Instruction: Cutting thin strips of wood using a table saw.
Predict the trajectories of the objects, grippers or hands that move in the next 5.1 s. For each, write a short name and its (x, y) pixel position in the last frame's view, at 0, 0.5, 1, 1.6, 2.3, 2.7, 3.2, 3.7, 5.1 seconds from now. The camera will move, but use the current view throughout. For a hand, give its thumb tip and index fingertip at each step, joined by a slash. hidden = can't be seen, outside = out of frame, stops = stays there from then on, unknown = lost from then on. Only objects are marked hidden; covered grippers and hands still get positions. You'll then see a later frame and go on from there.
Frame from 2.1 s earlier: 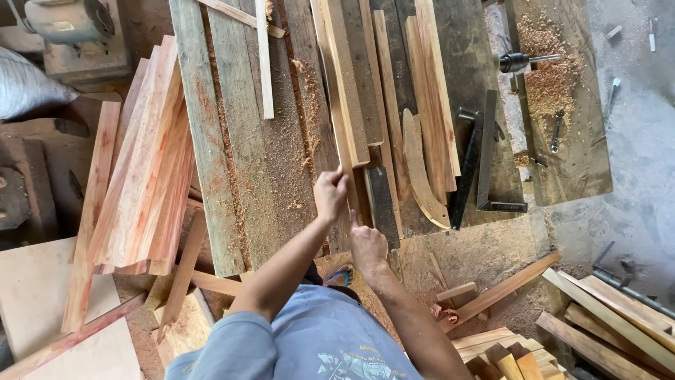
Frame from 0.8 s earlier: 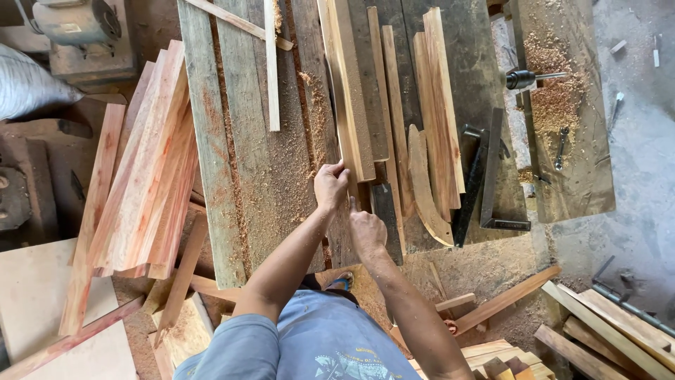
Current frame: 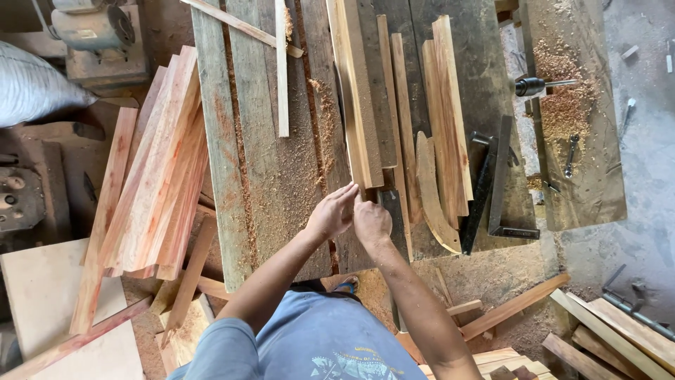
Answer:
long light wood strip: (344, 99) (340, 102) (342, 103) (345, 104) (344, 98) (345, 96) (345, 91) (348, 16) (340, 8)
curved wooden push stick: (430, 195) (430, 195) (430, 195) (406, 248) (374, 231) (372, 223) (369, 213) (364, 180) (355, 164)
left hand: (351, 212)/(357, 186) (358, 227)/(352, 180) (357, 215)/(353, 173) (355, 205)/(354, 163) (353, 197)/(352, 158) (353, 188)/(355, 157) (352, 179)/(354, 153) (309, 14)/(306, 19) (346, 16)/(338, 18)
right hand: (363, 206)/(361, 191) (359, 209)/(362, 187) (428, 230)/(444, 205) (405, 304)/(414, 284) (372, 277)/(384, 247) (369, 267)/(380, 241) (368, 256)/(377, 230) (358, 237)/(369, 211) (350, 214)/(357, 190)

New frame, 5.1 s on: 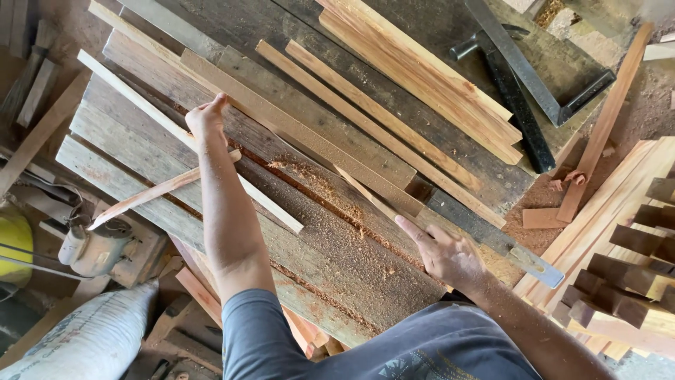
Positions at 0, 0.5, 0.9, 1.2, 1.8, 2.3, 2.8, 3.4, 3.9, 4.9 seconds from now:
long light wood strip: (211, 87) (165, 59) (131, 42) (132, 45) (133, 86) (383, 59) (391, 67) stops
curved wooden push stick: (374, 199) (316, 163) (271, 144) (352, 260) (373, 244) (373, 244) (373, 244) (373, 244) (359, 298) (372, 292)
narrow tan wood strip: (382, 114) (382, 114) (382, 114) (382, 114) (382, 114) (382, 114) (382, 114) (383, 119) (442, 166) (481, 273)
left hand: (224, 93)/(221, 101) (226, 95)/(224, 103) (213, 89)/(216, 102) (194, 78)/(191, 99) (115, 75)/(130, 72) (454, 92)/(409, 83) (473, 111)/(460, 105) (441, 243)/(420, 222) (428, 267)/(411, 255) (517, 252)/(496, 235)
right hand: (418, 239)/(403, 220) (344, 195)/(320, 170) (302, 173)/(273, 143) (407, 293)/(381, 267) (429, 224)/(436, 203) (461, 150)/(461, 147) (447, 153)/(452, 137) (438, 148)/(442, 128) (477, 167)/(468, 173) (537, 256)/(535, 236)

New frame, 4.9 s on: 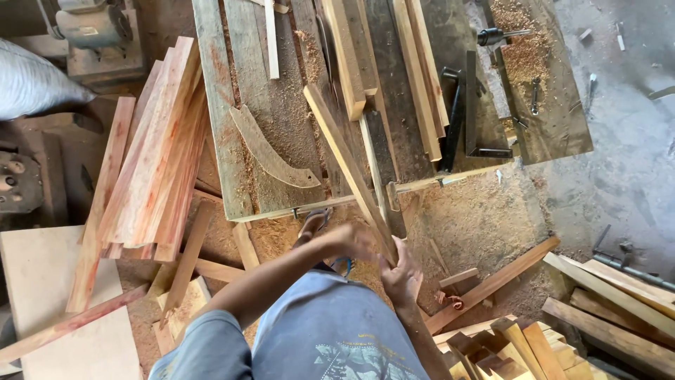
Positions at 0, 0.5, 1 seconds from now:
narrow tan wood strip: (350, 174) (359, 193) (360, 173)
left hand: (372, 242)/(370, 229) (346, 169)/(334, 158) (350, 151)/(341, 138)
right hand: (381, 251)/(393, 235) (370, 266)/(386, 243) (374, 279)/(377, 253)

